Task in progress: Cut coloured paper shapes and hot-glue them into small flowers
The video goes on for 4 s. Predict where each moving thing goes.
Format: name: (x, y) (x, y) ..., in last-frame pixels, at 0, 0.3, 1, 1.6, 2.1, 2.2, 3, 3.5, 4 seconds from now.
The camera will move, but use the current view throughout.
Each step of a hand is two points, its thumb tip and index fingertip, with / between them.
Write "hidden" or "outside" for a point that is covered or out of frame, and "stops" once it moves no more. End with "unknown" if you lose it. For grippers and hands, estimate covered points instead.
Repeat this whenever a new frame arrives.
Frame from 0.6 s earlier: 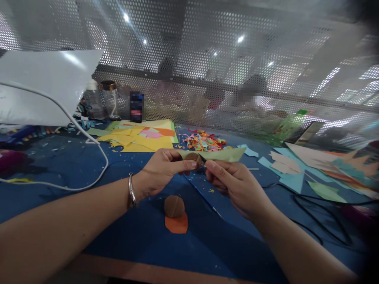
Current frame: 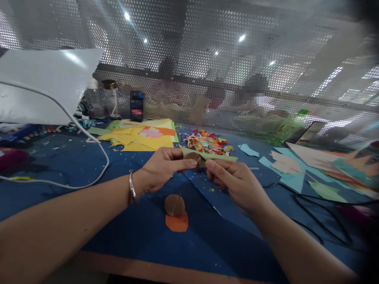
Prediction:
light green paper sheet: (212, 156) (204, 157) (200, 160) (199, 163) (200, 167) (200, 167) (202, 173) (199, 177) (198, 178)
left hand: (203, 164)/(192, 169) (203, 165)/(194, 169) (203, 167)/(199, 167) (200, 170)/(201, 166) (198, 168)/(196, 165) (198, 168)/(195, 166) (200, 167)/(194, 169) (198, 168)/(196, 170) (196, 170)/(191, 173)

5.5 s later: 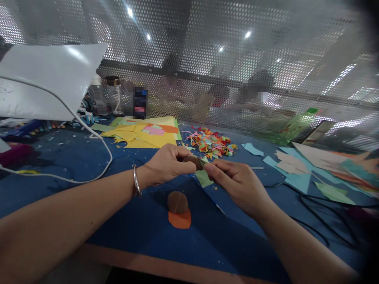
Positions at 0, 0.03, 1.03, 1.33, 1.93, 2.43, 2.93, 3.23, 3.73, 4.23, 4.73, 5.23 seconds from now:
small scissors: (207, 165) (207, 165) (210, 167) (210, 167) (217, 161) (212, 175) (214, 181) stops
small brown cardboard disc: (194, 163) (194, 163) (192, 166) (192, 167) (191, 174) (191, 165) (187, 167) (183, 173) stops
light green paper circle: hidden hidden hidden hidden hidden (187, 176) (182, 182) (182, 188) stops
left hand: (193, 169)/(187, 172) (193, 169)/(188, 173) (192, 173)/(191, 177) (192, 173)/(195, 177) (189, 182)/(194, 182) (197, 172)/(187, 180) (198, 178)/(175, 181) (187, 172)/(167, 179) (171, 173)/(166, 171) (171, 178)/(166, 176) (165, 184)/(162, 175) (160, 181)/(158, 181)
right hand: (205, 165)/(217, 184) (205, 165)/(217, 184) (203, 169)/(220, 186) (202, 168)/(215, 186) (208, 159)/(217, 176) (202, 176)/(215, 186) (204, 181)/(218, 189) stops

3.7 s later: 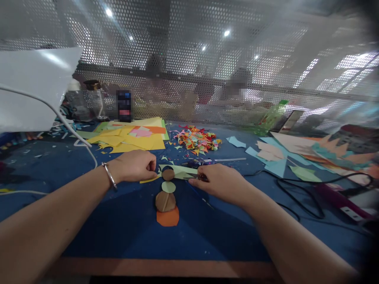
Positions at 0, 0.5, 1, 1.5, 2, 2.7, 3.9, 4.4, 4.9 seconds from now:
small scissors: (200, 177) (201, 177) (201, 177) (201, 177) (200, 175) (196, 163) stops
yellow paper strip: (149, 180) (157, 177) (154, 178) (155, 181) (157, 155) (184, 165) (173, 152) (171, 154) (170, 154)
left hand: (157, 175)/(153, 173) (157, 180)/(152, 178) (151, 186)/(148, 177) (146, 184)/(144, 184) (151, 161)/(148, 160) (187, 183)/(181, 166) (185, 158)/(183, 157) (188, 162)/(184, 161) (188, 161)/(185, 163)
right hand: (191, 179)/(203, 185) (191, 179)/(203, 184) (191, 180)/(203, 185) (191, 180)/(204, 185) (188, 178)/(202, 184) (181, 166)/(190, 171) (184, 163)/(195, 175) (185, 164)/(195, 177) (185, 164)/(191, 177)

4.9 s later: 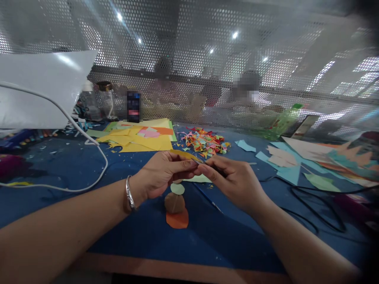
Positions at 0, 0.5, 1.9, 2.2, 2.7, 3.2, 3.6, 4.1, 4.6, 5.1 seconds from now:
left hand: (203, 163)/(198, 164) (201, 159)/(196, 160) (201, 165)/(197, 168) (200, 167)/(196, 169) (201, 170)/(196, 172) (201, 172)/(195, 174) (199, 169)/(195, 170) (199, 166)/(191, 170) (199, 167)/(192, 170) (200, 170)/(192, 173)
right hand: (199, 166)/(203, 179) (200, 165)/(209, 180) (200, 166)/(212, 182) (199, 167)/(209, 182) (198, 168)/(207, 183) (197, 169)/(208, 184) (198, 167)/(210, 183) (198, 168)/(212, 184) (197, 168)/(208, 183) (196, 170)/(207, 184)

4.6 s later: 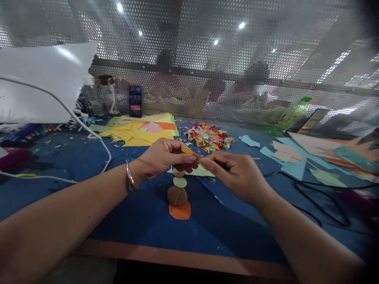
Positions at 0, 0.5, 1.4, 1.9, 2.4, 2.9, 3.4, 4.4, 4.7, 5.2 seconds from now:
small scissors: (212, 161) (211, 162) (211, 162) (210, 163) (208, 163) (207, 164) (205, 168) (207, 167) (207, 170) (203, 178)
yellow paper strip: (187, 150) (186, 152) (188, 154) (188, 155) (187, 158) (199, 176) (196, 181) (168, 179) (151, 173) (151, 173)
thin yellow paper sliver: hidden hidden hidden hidden hidden hidden hidden (193, 159) (191, 161) (194, 169)
left hand: (202, 159)/(194, 163) (203, 162)/(195, 165) (202, 161)/(196, 167) (202, 162)/(196, 168) (203, 165)/(196, 170) (202, 168)/(196, 174) (199, 172)/(193, 178) (175, 168)/(167, 173) (180, 155)/(175, 157) (190, 164)/(188, 160)
right hand: (200, 161)/(211, 175) (199, 162)/(210, 177) (200, 162)/(212, 177) (199, 163)/(210, 178) (199, 164)/(211, 179) (197, 165)/(210, 181) (195, 168)/(208, 183) (196, 166)/(214, 182) (195, 169)/(211, 183) (186, 180)/(204, 185)

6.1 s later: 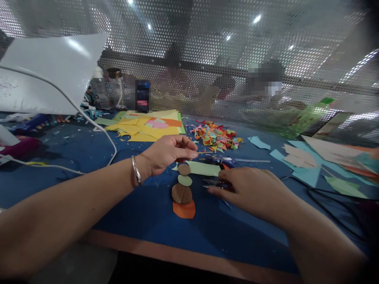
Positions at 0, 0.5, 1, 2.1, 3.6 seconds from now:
left hand: (198, 156)/(195, 150) (201, 154)/(199, 151) (201, 154)/(202, 152) (209, 156)/(209, 151) (205, 164)/(207, 150)
right hand: (209, 186)/(225, 190) (213, 166)/(210, 162) (208, 164)/(205, 163) (211, 167)/(206, 172) (205, 161)/(209, 165)

